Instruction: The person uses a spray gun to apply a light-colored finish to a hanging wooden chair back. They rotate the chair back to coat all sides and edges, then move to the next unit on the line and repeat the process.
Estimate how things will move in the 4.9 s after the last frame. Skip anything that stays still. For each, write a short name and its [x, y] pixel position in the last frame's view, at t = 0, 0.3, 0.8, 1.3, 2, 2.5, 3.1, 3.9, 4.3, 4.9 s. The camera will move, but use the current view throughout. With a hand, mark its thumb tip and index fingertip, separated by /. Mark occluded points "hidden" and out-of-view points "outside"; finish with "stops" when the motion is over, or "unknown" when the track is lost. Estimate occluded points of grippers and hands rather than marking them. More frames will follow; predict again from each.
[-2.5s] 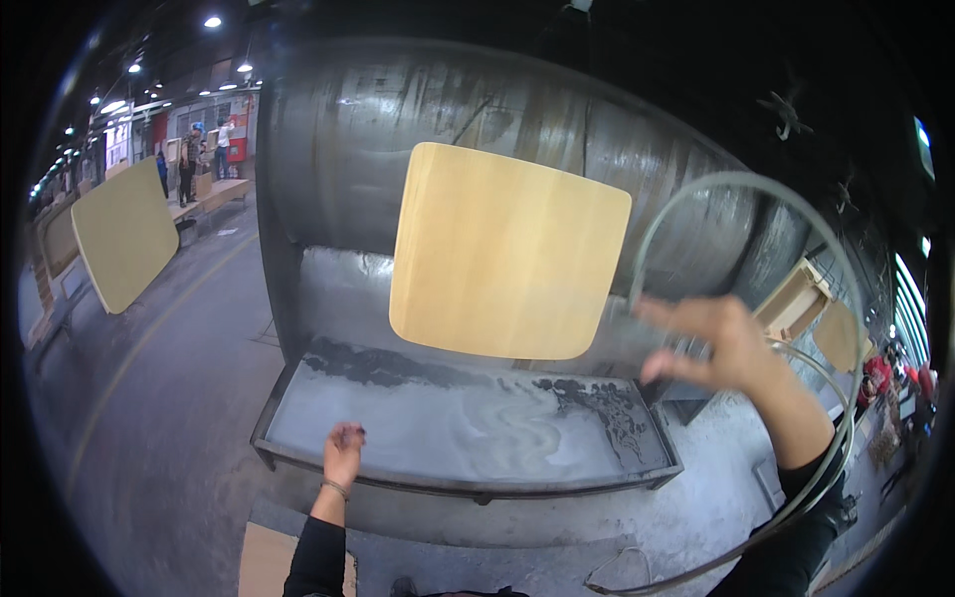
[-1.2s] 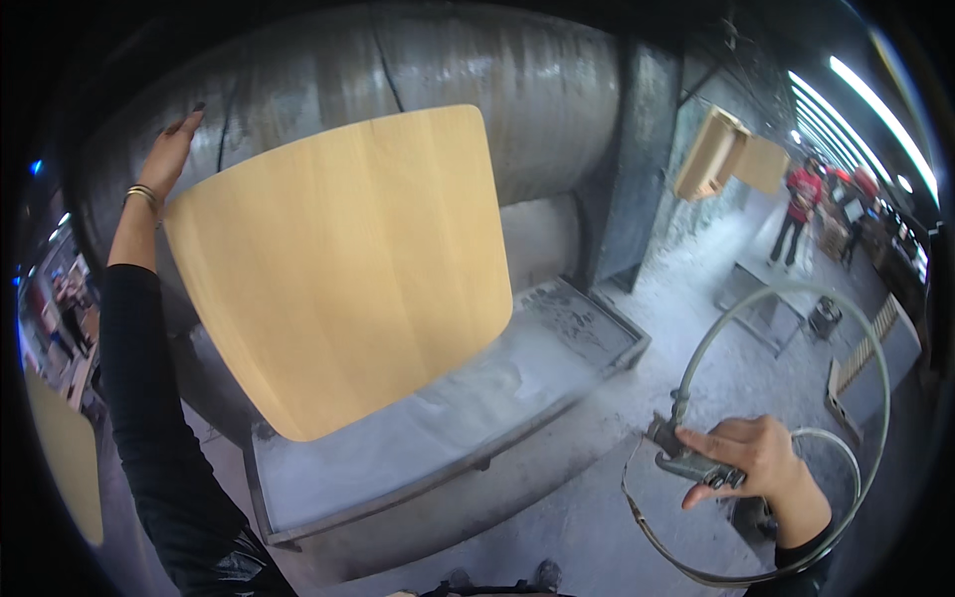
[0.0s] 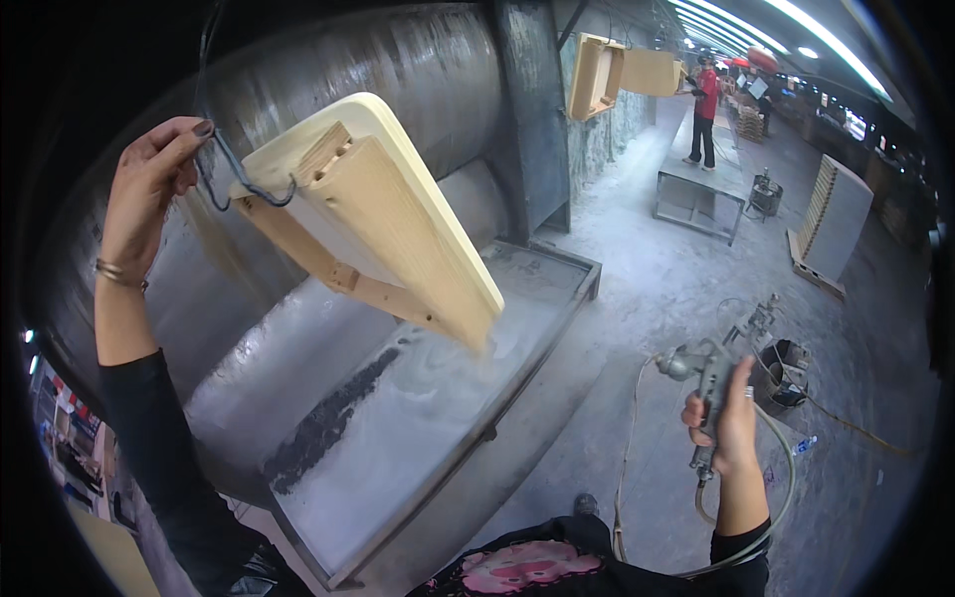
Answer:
metal spray gun with hoses: [709, 381] [782, 325] [652, 286] [609, 290] [562, 313] [578, 207] [614, 298] [645, 262] [500, 198] outside
light wooden chair panel with frame: [373, 221] [355, 205] [350, 196] [375, 192] [347, 205] stops
two-hook wire hanger: [213, 127] [267, 64] [335, 34] outside [296, 26] stops
left hand: [197, 132]/[208, 133] [262, 89]/[278, 103] [365, 62]/[354, 78] outside [689, 576]/[729, 527] [278, 494]/[272, 485] [296, 514]/[297, 514] outside outside [432, 493]/[434, 495]
right hand: [738, 350]/[698, 388] [841, 313]/[774, 352] [670, 260]/[649, 293] [640, 283]/[615, 293] [586, 287]/[570, 330] [585, 186]/[591, 227] [664, 272]/[616, 297] [696, 226]/[644, 263] [489, 204]/[511, 174] outside

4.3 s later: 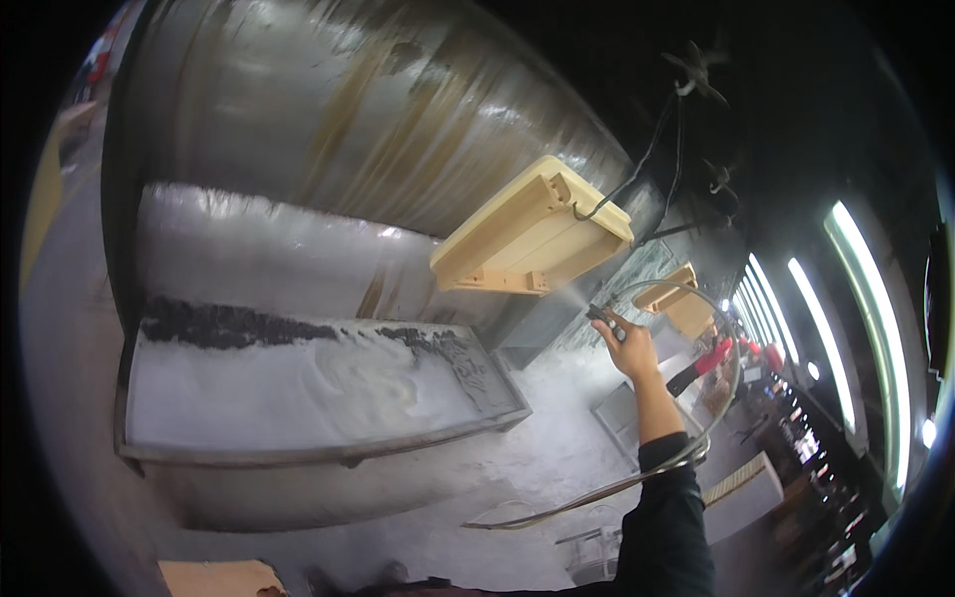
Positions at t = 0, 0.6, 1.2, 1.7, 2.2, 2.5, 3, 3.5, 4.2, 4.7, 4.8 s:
metal spray gun with hoses: [606, 321] [721, 168] [721, 277] [542, 149] [649, 194] [599, 356] [662, 393] [634, 409] [677, 346] [657, 380] [652, 385]
light wooden chair panel with frame: [533, 231] [533, 231] [533, 231] [533, 231] [533, 231] [533, 231] [533, 231] [560, 237] [536, 237] stops
two-hook wire hanger: [657, 161] [657, 161] [657, 161] [657, 161] [657, 161] [657, 161] [657, 161] [634, 148] [616, 125] [631, 137] [636, 139]
left hand: [276, 579]/[277, 580] [314, 464]/[313, 467] [297, 510]/[296, 513] [289, 535]/[289, 538] [278, 528]/[280, 532] [279, 519]/[280, 522] [506, 249]/[494, 215] [657, 161]/[645, 115] [665, 139]/[647, 122] [674, 158]/[656, 130] [676, 162]/[660, 131]
right hand: [604, 319]/[617, 314] [731, 138]/[726, 188] [727, 250]/[722, 286] [497, 138]/[552, 176] [617, 213]/[639, 210] [600, 379]/[600, 343] [678, 396]/[656, 395] [647, 410]/[630, 416] [692, 351]/[673, 354] [671, 382]/[652, 388] [666, 386]/[648, 392]

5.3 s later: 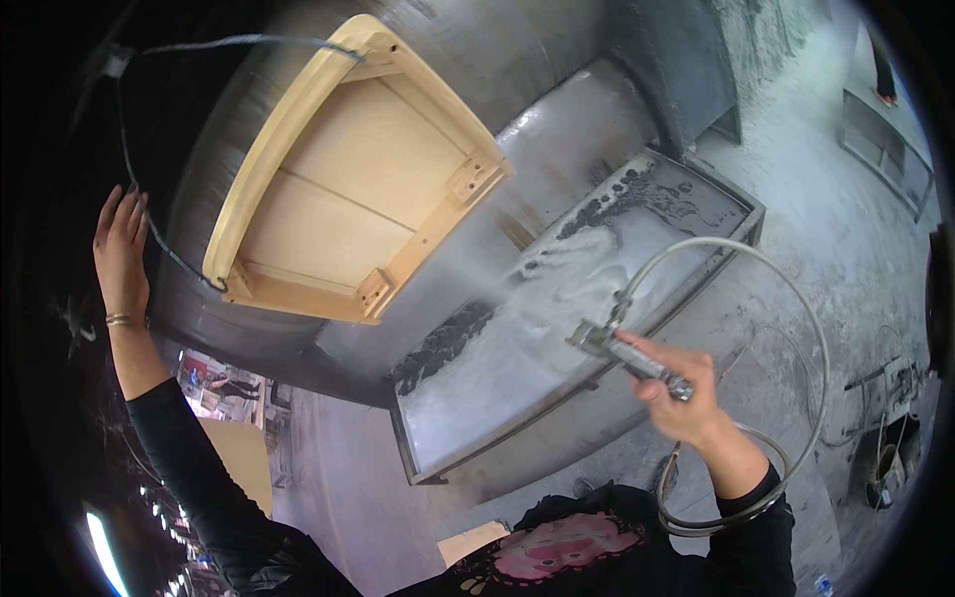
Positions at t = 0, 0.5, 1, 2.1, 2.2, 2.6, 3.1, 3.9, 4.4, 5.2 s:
metal spray gun with hoses: [627, 354] [744, 420] [762, 479] [714, 456] [701, 455] [726, 375] hidden hidden [447, 489] [319, 444]
light wooden chair panel with frame: [355, 179] [326, 210] [384, 198] [411, 155] stops
two-hook wire hanger: [149, 104] [151, 149] [241, 15] hidden hidden hidden [255, 11] stops
left hand: [122, 199]/[125, 183] [95, 148]/[119, 128] outside [589, 434]/[592, 422] [610, 445]/[613, 434] [769, 487]/[783, 464] unknown
right hand: [630, 389]/[631, 342] [767, 511]/[740, 386] [774, 490]/[758, 483] [719, 469]/[723, 473] [701, 468]/[702, 476] [724, 427]/[736, 383] unknown

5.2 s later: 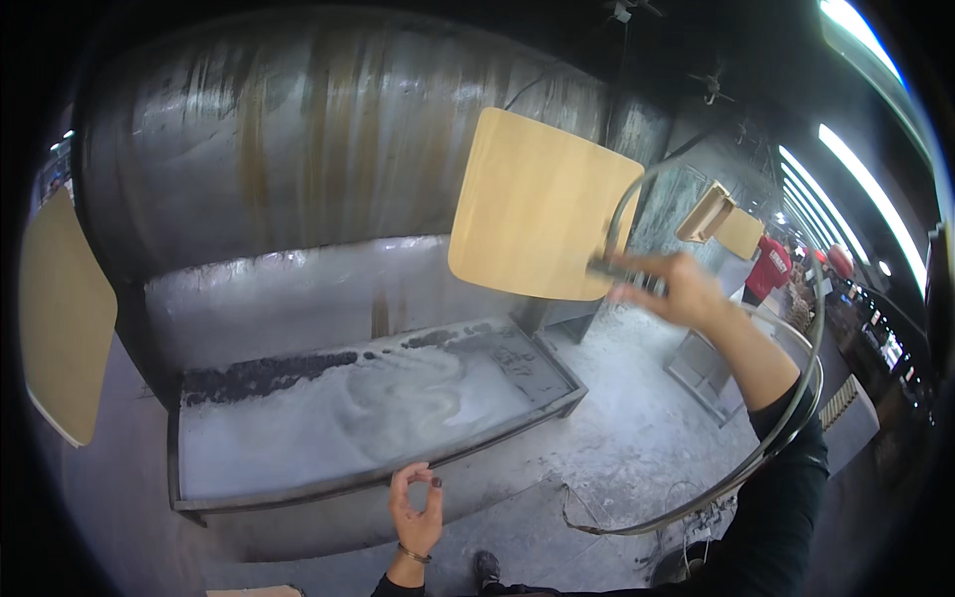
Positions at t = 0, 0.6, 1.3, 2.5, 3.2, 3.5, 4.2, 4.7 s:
metal spray gun with hoses: [624, 272] [718, 241] [723, 277] [491, 389] [364, 446] [345, 428] [314, 528] [313, 559]
left hand: [436, 480]/[427, 469] [461, 442]/[454, 435] [527, 415]/[518, 409] [437, 391]/[443, 364] [294, 426]/[310, 401] [390, 503]/[388, 485] [375, 534]/[370, 523] [362, 541]/[354, 530]
right hand: [613, 305]/[613, 254] [705, 277]/[704, 230] [717, 301]/[718, 261] [566, 380]/[479, 375] [397, 448]/[362, 430] [356, 443]/[363, 448] [325, 535]/[337, 544] [319, 554]/[334, 561]

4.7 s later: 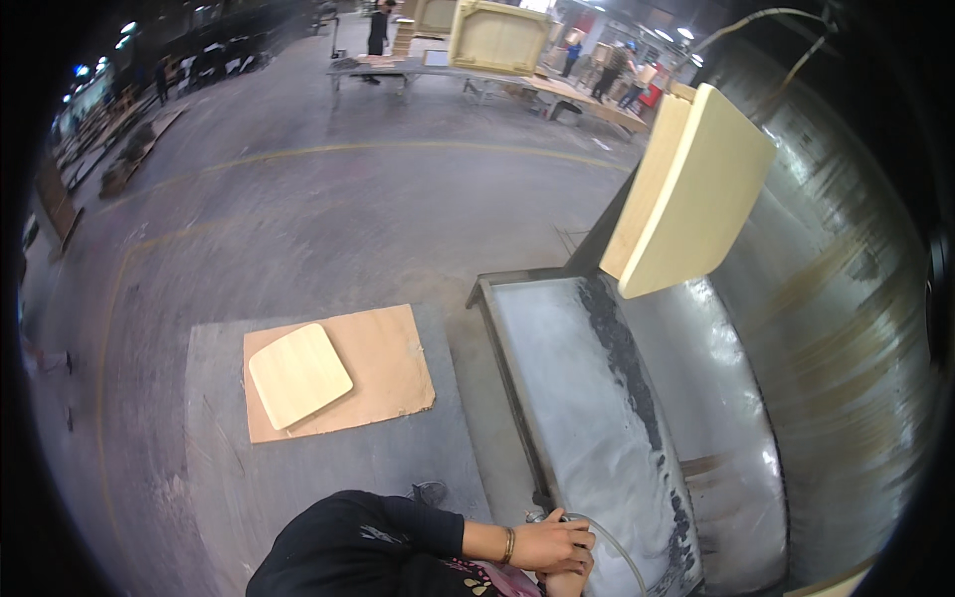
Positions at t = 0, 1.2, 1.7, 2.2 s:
metal spray gun with hoses: [543, 521] [349, 511] [294, 442] [263, 437]
left hand: [574, 571]/[582, 561] [281, 399]/[287, 431] [252, 372]/[261, 373] [245, 384]/[250, 391]
right hand: [556, 533]/[543, 540] [355, 523]/[359, 525] [295, 448]/[303, 462] [260, 442]/[255, 430]

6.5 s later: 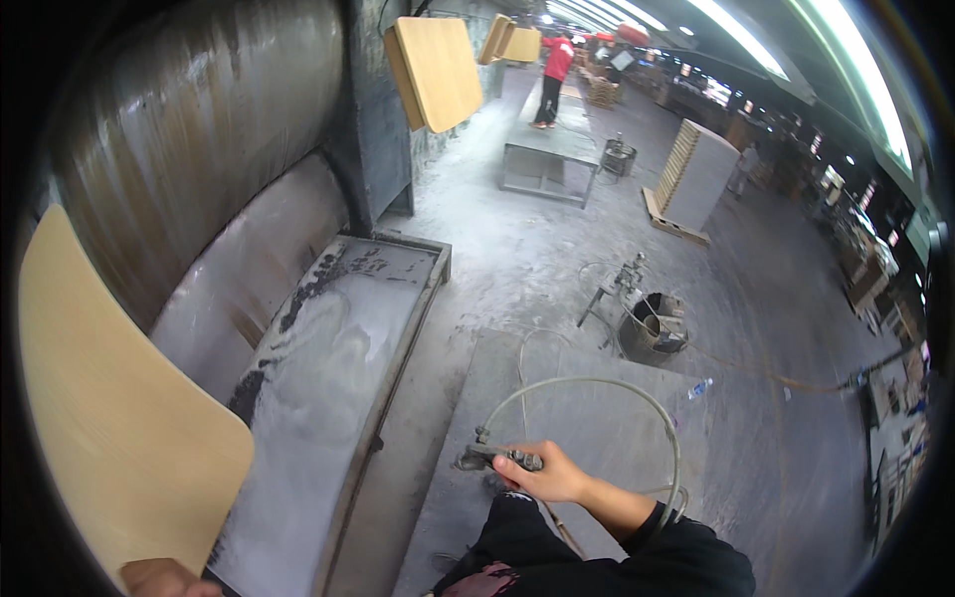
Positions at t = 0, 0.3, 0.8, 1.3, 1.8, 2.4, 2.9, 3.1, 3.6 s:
metal spray gun with hoses: [497, 457] [488, 333] [471, 386] [385, 501] [384, 471] [447, 306] [392, 90] [401, 42] hidden
left hand: [195, 552]/[194, 536] [448, 477]/[443, 462] [591, 429]/[599, 437] [551, 502]/[562, 508] [544, 494]/[556, 503] [556, 366]/[563, 380] [518, 321]/[506, 307] [575, 316]/[579, 304] [574, 486]/[598, 468]
right hand: [491, 459]/[495, 466] [494, 318]/[491, 351] [477, 366]/[470, 392] [387, 483]/[374, 511] [381, 452]/[387, 481] [441, 272]/[440, 302] [396, 55]/[381, 85] [417, 6]/[393, 35] unknown

